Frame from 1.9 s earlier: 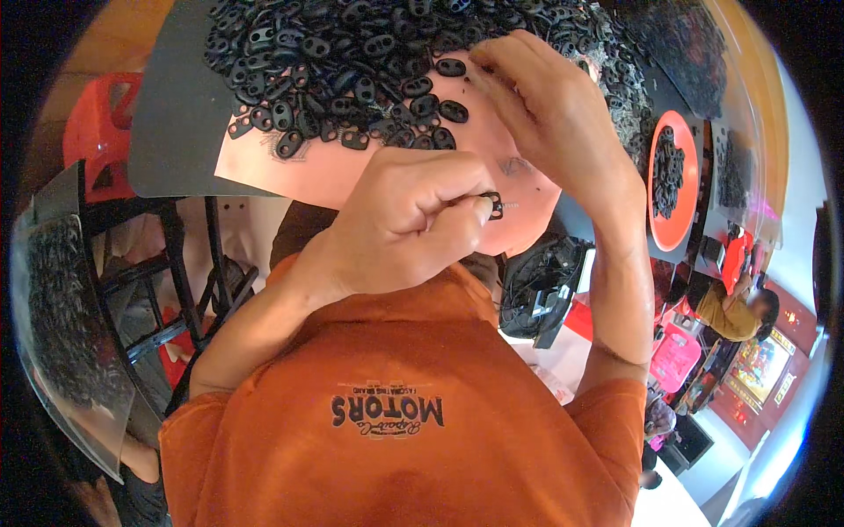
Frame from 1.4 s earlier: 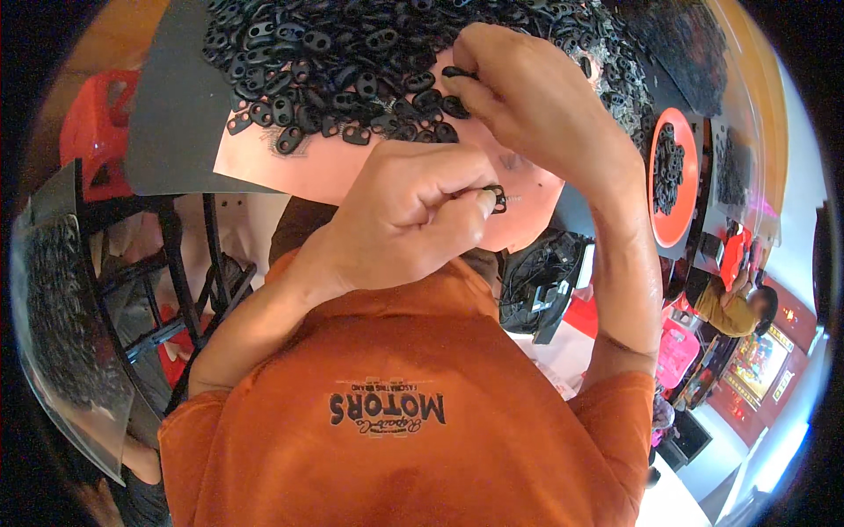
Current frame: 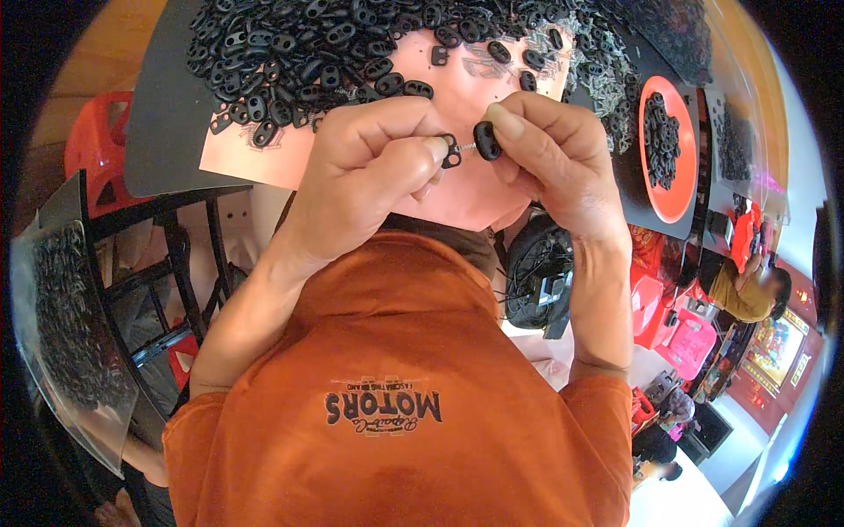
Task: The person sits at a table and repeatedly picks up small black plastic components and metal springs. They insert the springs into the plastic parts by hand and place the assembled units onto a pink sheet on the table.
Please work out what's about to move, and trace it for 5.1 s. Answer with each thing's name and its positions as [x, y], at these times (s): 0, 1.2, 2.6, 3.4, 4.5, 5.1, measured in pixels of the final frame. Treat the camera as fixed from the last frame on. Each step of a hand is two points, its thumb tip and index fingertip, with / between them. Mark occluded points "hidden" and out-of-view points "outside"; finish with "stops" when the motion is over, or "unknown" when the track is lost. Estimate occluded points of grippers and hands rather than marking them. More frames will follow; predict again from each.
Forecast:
black plastic cord-lock plunger: [450, 150] [432, 137] [464, 144] [461, 133] [460, 155] [465, 161]
black oval cord-lock shell: [487, 140] [471, 128] [493, 140] [471, 130] [474, 148] [475, 155]
small metal spring: [467, 148] [450, 131] [479, 141] hidden hidden hidden
left hand: [431, 144]/[431, 177] [411, 126]/[423, 154] [455, 146]/[450, 165] [452, 136]/[443, 165] [449, 140]/[431, 179] [454, 156]/[456, 180]
right hand: [500, 116]/[483, 149] [476, 123]/[470, 135] [497, 126]/[495, 149] [470, 129]/[484, 122] [455, 176]/[484, 151] [466, 185]/[487, 179]

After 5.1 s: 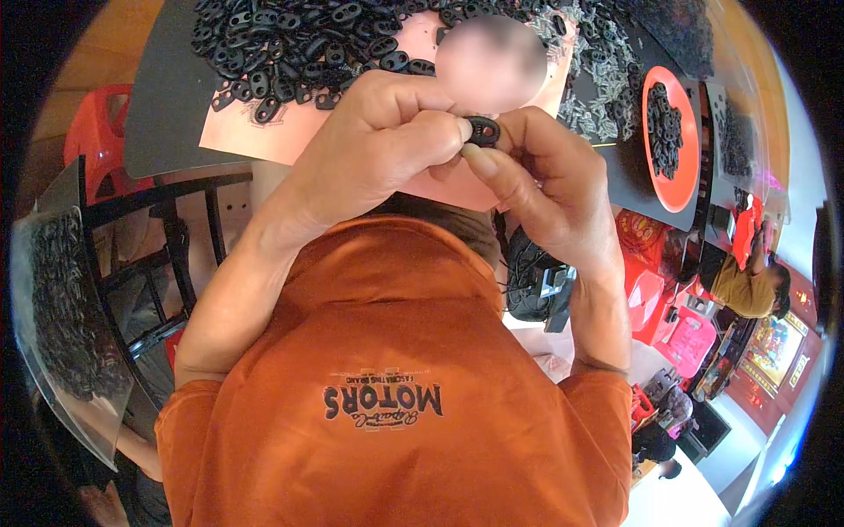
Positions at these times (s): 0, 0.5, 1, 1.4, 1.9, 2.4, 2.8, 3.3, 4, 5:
black plastic cord-lock plunger: [471, 137] [474, 152] [474, 144] [475, 148] [477, 154] [479, 160] [481, 165] hidden hidden hidden
black oval cord-lock shell: [481, 130] [476, 139] [477, 129] [480, 133] [474, 142] [480, 147] [486, 152] hidden hidden hidden
black plastic cord-lock plunger: [442, 36] [442, 36] [442, 36] [442, 36] [442, 36] [442, 36] [442, 36] [442, 36] [442, 36] [495, 129]
left hand: [460, 130]/[462, 156] [463, 127]/[443, 166] [458, 118]/[438, 164] [462, 121]/[450, 163] [461, 129]/[422, 164] [463, 135]/[420, 163] [474, 146]/[433, 175] [475, 145]/[433, 174] [474, 162]/[435, 178] [467, 150]/[450, 152]
right hand: [472, 162]/[493, 157] [473, 171]/[479, 118] [466, 183]/[489, 106] [454, 188]/[477, 114] [432, 185]/[483, 147] [435, 175]/[481, 149] [522, 142]/[514, 136] [656, 132]/[644, 143] [543, 73]/[534, 47] [511, 148]/[518, 140]

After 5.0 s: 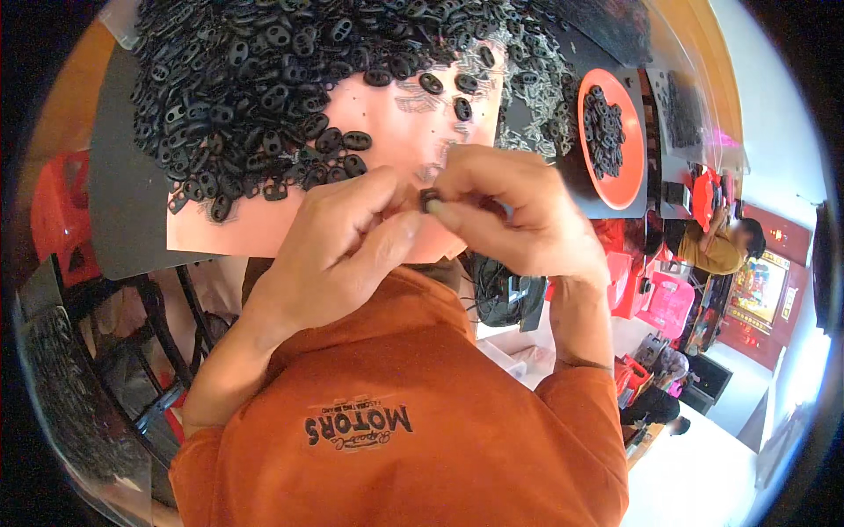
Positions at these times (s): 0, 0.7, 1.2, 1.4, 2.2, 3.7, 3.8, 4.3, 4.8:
black plastic cord-lock plunger: [430, 200] [423, 211] [419, 218] [417, 221] [416, 226] [411, 228] [411, 225] [411, 213] [409, 198]
left hand: [408, 219]/[393, 221] [399, 222]/[394, 227] [403, 219]/[400, 227] [405, 223]/[398, 233] [411, 227]/[397, 232] [400, 225]/[390, 235] [399, 225]/[392, 232] [400, 212]/[410, 217] [400, 196]/[408, 202]
right hand: [448, 210]/[454, 199] [415, 204]/[430, 195] [461, 149]/[462, 141] [444, 92]/[438, 77] [449, 108]/[449, 94] [421, 140]/[433, 126] [414, 136]/[427, 122] [442, 146]/[432, 127] [446, 170]/[445, 171]

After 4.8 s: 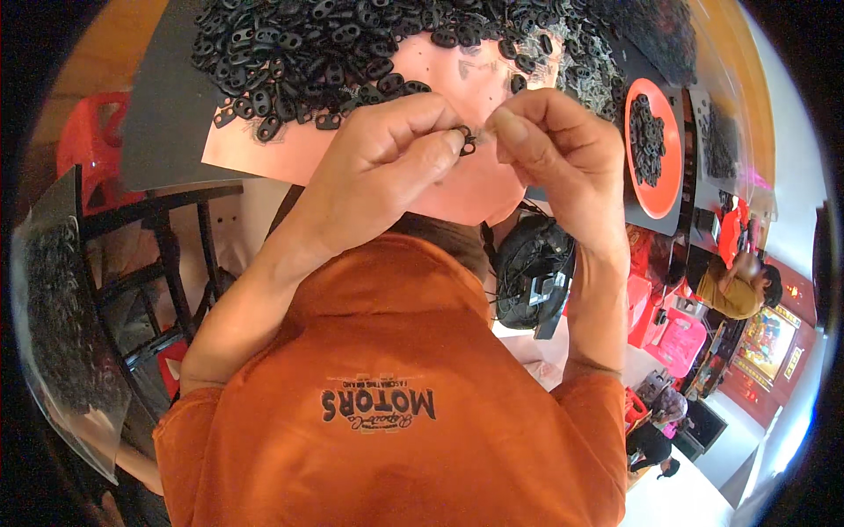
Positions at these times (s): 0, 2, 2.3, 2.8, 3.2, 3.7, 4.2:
black plastic cord-lock plunger: [466, 141] [462, 154] [465, 159] [468, 163] [466, 164] [469, 159] [454, 136]
black oval cord-lock shell: [444, 38] [444, 38] [444, 38] [444, 38] [430, 58] [445, 62] [456, 105]
small metal spring: [483, 133] hidden [482, 160] [485, 167] [482, 165] [486, 157] [471, 132]
left hand: [455, 141]/[461, 153] [454, 156]/[448, 170] [454, 159]/[449, 177] [453, 167]/[442, 178] [454, 167]/[444, 180] [453, 159]/[451, 169] [444, 136]/[448, 155]
right hand: [504, 123]/[501, 128] [475, 157]/[481, 156] [500, 96]/[497, 86] [471, 60]/[475, 52] [435, 61]/[446, 52] [449, 67]/[439, 53] [467, 105]/[459, 90]

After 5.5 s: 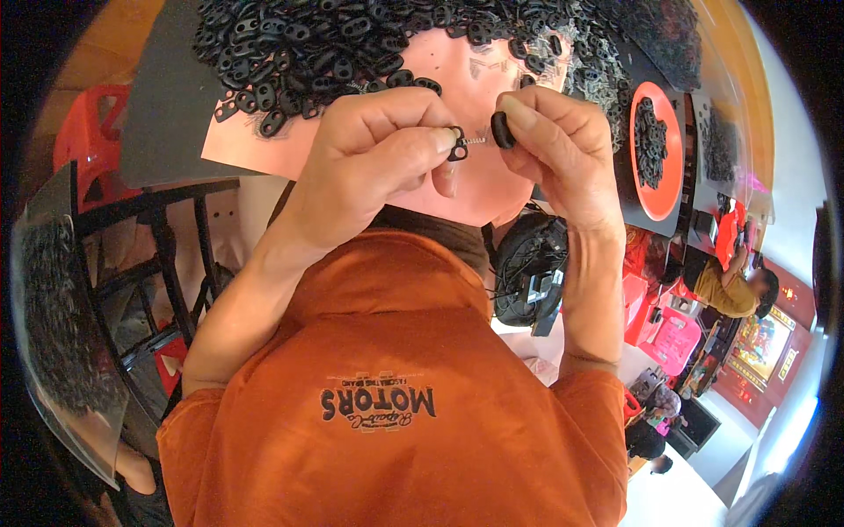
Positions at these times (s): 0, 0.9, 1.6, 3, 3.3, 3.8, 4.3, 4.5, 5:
black plastic cord-lock plunger: [456, 144] [458, 148] [460, 143] [473, 145] [471, 143] [471, 141] [471, 163] [477, 170] [474, 176]
black oval cord-lock shell: [502, 129] hidden [499, 140] [491, 143] [483, 139] [483, 130] [477, 155] [481, 161] [480, 170]
left hand: [444, 137]/[448, 166] [443, 139]/[453, 162] [446, 137]/[448, 159] [466, 150]/[446, 176] [464, 145]/[446, 173] [453, 125]/[470, 137] [465, 133]/[452, 176] [470, 148]/[449, 182] [470, 161]/[445, 188]
right hand: [514, 107]/[498, 129] [472, 124]/[463, 125] [508, 114]/[493, 145] [495, 125]/[493, 146] [494, 121]/[487, 141] [449, 155]/[477, 115] [463, 180]/[472, 123] [459, 192]/[485, 138] [440, 202]/[491, 170]

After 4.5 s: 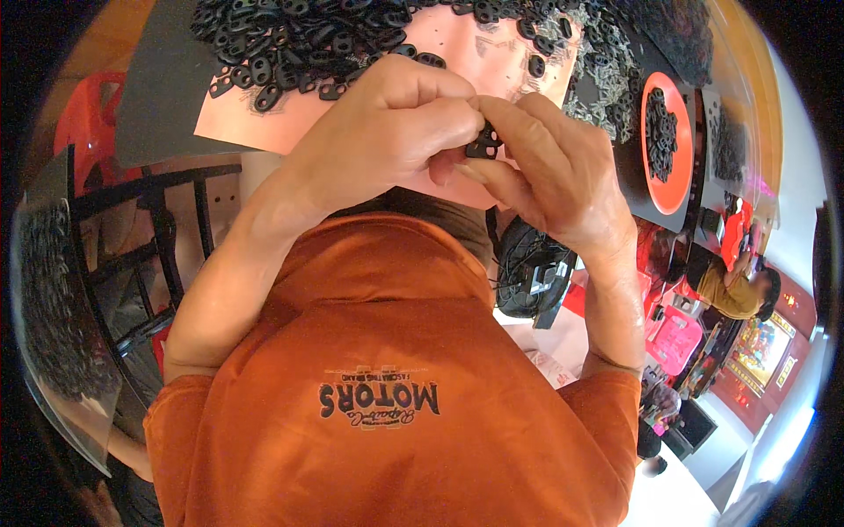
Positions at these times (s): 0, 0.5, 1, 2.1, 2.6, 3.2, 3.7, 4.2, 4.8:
black plastic cord-lock plunger: [481, 148] [478, 154] hidden [476, 163] [468, 163] [473, 172] [474, 174] [485, 166] [480, 129]
black oval cord-lock shell: [485, 134] [482, 145] [483, 153] [482, 153] [474, 156] [480, 164] [480, 163] [491, 157] [489, 124]
left hand: [475, 123]/[451, 159] [474, 136]/[447, 165] [468, 138]/[422, 166] [474, 143]/[433, 171] [464, 135]/[430, 174] [465, 151]/[457, 178] [461, 147]/[421, 178] [482, 148]/[468, 172] [471, 132]/[457, 143]
right hand: [462, 171]/[490, 115] [441, 181]/[496, 149] [439, 194]/[496, 157] [459, 186]/[502, 154] [447, 187]/[496, 164] [459, 196]/[501, 163] [507, 163]/[505, 148] [501, 143]/[493, 148] [510, 120]/[500, 141]

